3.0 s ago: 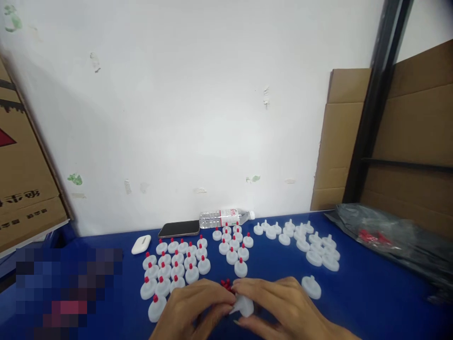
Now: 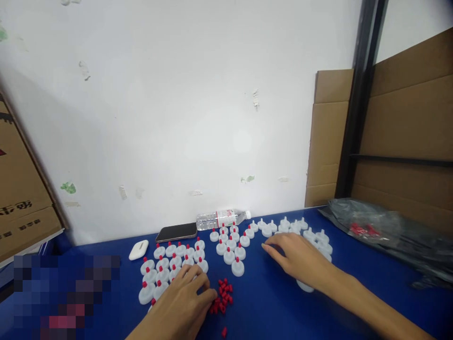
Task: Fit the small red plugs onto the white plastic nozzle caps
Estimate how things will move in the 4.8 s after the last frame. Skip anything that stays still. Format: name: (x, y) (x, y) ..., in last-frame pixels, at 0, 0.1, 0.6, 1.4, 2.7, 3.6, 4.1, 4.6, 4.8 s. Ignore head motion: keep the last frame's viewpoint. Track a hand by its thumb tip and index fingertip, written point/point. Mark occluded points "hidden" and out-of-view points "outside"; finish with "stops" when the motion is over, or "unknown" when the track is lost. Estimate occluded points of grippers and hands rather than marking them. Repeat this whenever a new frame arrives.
white plastic nozzle cap: (305, 285) (305, 285) (285, 286) (246, 287) (243, 310) (244, 321) (245, 328) (266, 250) (267, 253)
small red plug: hidden hidden hidden (224, 292) (228, 306) hidden hidden (260, 248) (262, 246)
small red plug: (224, 331) (227, 334) (255, 306) stops
left hand: (205, 298)/(213, 309) (204, 297)/(213, 309) (204, 292)/(210, 299) (218, 295)/(222, 300) (231, 308)/(236, 300) unknown
right hand: (265, 244)/(264, 249) (268, 241)/(271, 250) (266, 258)/(274, 265) (247, 299)/(232, 278) (249, 312)/(226, 320) unknown

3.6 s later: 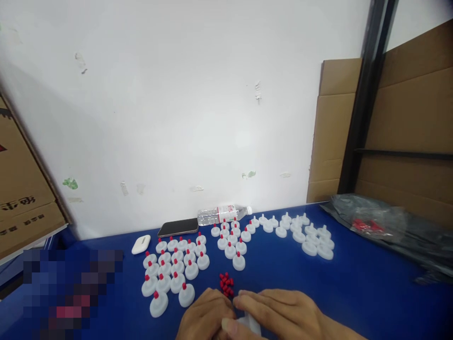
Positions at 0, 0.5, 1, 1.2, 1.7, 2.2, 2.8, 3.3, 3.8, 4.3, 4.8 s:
white plastic nozzle cap: (246, 315) (246, 323) (268, 246) (269, 248) (259, 235) (252, 227) stops
white plastic nozzle cap: (268, 227) (268, 227) (268, 227) (268, 227) (268, 227) (268, 227) (267, 236) (264, 239) (243, 290) (245, 297) (247, 301)
small red plug: hidden hidden (261, 243) (264, 241) (257, 230) (252, 221) stops

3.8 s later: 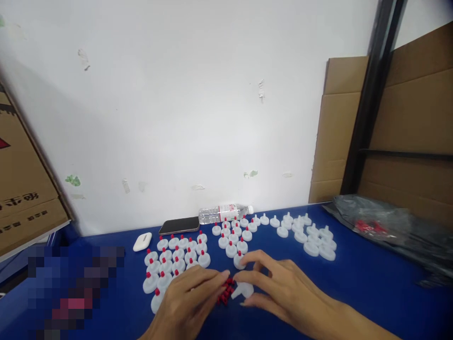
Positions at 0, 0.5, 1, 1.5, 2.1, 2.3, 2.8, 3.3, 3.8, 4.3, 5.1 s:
white plastic nozzle cap: (244, 289) (246, 296) (248, 299) (247, 303) (254, 261) (267, 248) (264, 254) (259, 233) stops
white plastic nozzle cap: (282, 231) (282, 231) (282, 231) (282, 231) (282, 231) hidden hidden hidden (274, 238) (271, 239) (243, 286)
small red plug: hidden hidden (234, 297) (232, 300) (250, 271) (259, 249) (259, 238) (259, 227) stops
left hand: (218, 286)/(232, 279) (231, 303)/(237, 296) (234, 301)/(236, 303) (237, 302)/(230, 324) (214, 280)/(211, 301) (207, 276)/(197, 306) (217, 298)/(214, 303) (216, 301)/(219, 303) (220, 301)/(224, 302) (217, 295)/(223, 301) (230, 284)/(233, 287)
right hand: (248, 301)/(235, 279) (248, 315)/(235, 286) (251, 320)/(237, 286) (249, 313)/(238, 289) (257, 269)/(249, 268) (262, 249)/(261, 249) (263, 247)/(269, 251) (275, 234)/(274, 236) (267, 244)/(265, 239) (272, 240)/(263, 240) (261, 297)/(231, 303)

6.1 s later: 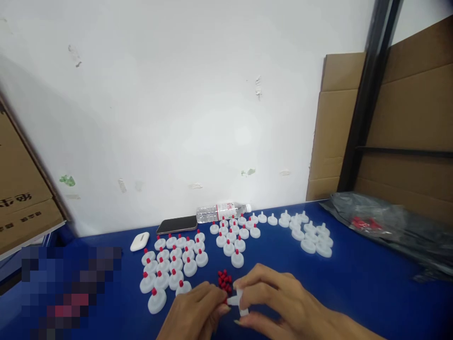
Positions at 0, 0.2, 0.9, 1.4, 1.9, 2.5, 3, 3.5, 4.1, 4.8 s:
white plastic nozzle cap: (240, 301) (238, 303) (218, 258) (216, 269) (216, 264) (215, 252) (212, 246) stops
white plastic nozzle cap: (298, 234) (298, 234) (298, 234) (298, 234) (298, 234) (298, 234) (298, 234) hidden hidden (279, 241)
white plastic nozzle cap: (295, 225) (295, 225) (295, 225) (295, 225) (295, 225) (295, 225) (295, 225) hidden hidden (293, 240)
small red plug: (226, 302) (226, 305) hidden hidden (213, 258) (214, 246) (211, 239) stops
left hand: (225, 303)/(227, 312) (228, 311)/(224, 322) (203, 261)/(216, 254) (207, 265)/(218, 260) (207, 279)/(226, 276) (200, 285)/(227, 263) (212, 281)/(226, 276) (211, 283)/(219, 293) (209, 289)/(218, 295) (212, 290)/(217, 296)
right hand: (245, 319)/(242, 307) (250, 326)/(243, 321) (253, 311)/(238, 290) (254, 305)/(238, 302) (254, 305)/(242, 305) (255, 304)/(245, 307) (263, 264)/(255, 270) (280, 236)/(284, 221) (275, 239)/(280, 225) (278, 247)/(265, 247)

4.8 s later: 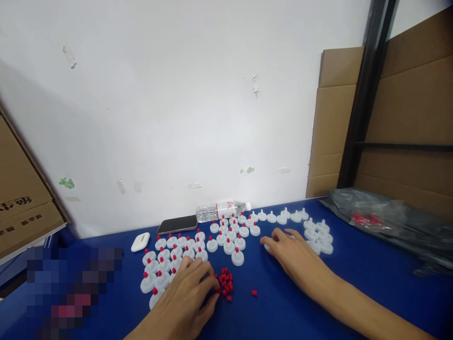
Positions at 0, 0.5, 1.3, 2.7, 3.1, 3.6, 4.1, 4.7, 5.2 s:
white plastic nozzle cap: (278, 239) (262, 251) (243, 278) (260, 254) (264, 258) (266, 255) (265, 253) (264, 258) (251, 239)
small red plug: hidden hidden (233, 282) (251, 249) (259, 254) (261, 253) (263, 252) (256, 240) (251, 232)
left hand: (212, 289)/(217, 295) (203, 271)/(226, 265) (218, 285)/(236, 279) (214, 279)/(227, 272) (219, 287)/(220, 284) (214, 281)/(217, 286) stops
right hand: (277, 245)/(265, 245) (264, 253)/(257, 257) (243, 284)/(240, 291) (260, 260)/(259, 262) (258, 264)/(265, 268) (269, 259)/(262, 261) (267, 253)/(259, 259) (265, 247)/(263, 254) (266, 239)/(261, 236)

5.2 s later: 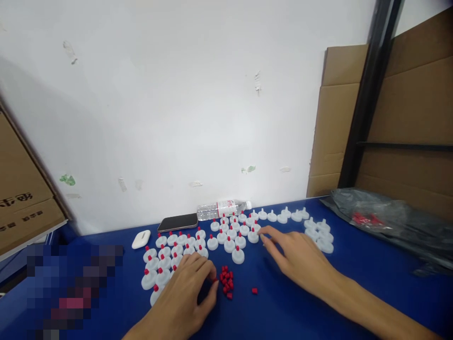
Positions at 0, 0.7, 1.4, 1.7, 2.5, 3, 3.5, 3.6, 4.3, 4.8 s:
white plastic nozzle cap: hidden (276, 242) (254, 255) (247, 273) (244, 292) (244, 293) (213, 255) stops
small red plug: hidden hidden (213, 277) (220, 277) (229, 288) (230, 290) (221, 271) (219, 268) (211, 251) (211, 251)
left hand: (212, 281)/(215, 286) (210, 283)/(213, 288) (209, 278)/(213, 283) (216, 277)/(221, 280) (225, 290)/(234, 282) (224, 291)/(236, 291) (197, 258)/(215, 252) (197, 260)/(215, 254) (214, 275)/(228, 273) (209, 275)/(225, 272)
right hand: (267, 238)/(262, 235) (277, 242)/(278, 234) (258, 262)/(250, 250) (250, 283)/(244, 267) (241, 305)/(241, 285) (246, 308)/(240, 288) (268, 264)/(253, 260) (268, 256)/(255, 249) (296, 230)/(298, 228) (287, 236)/(282, 230)

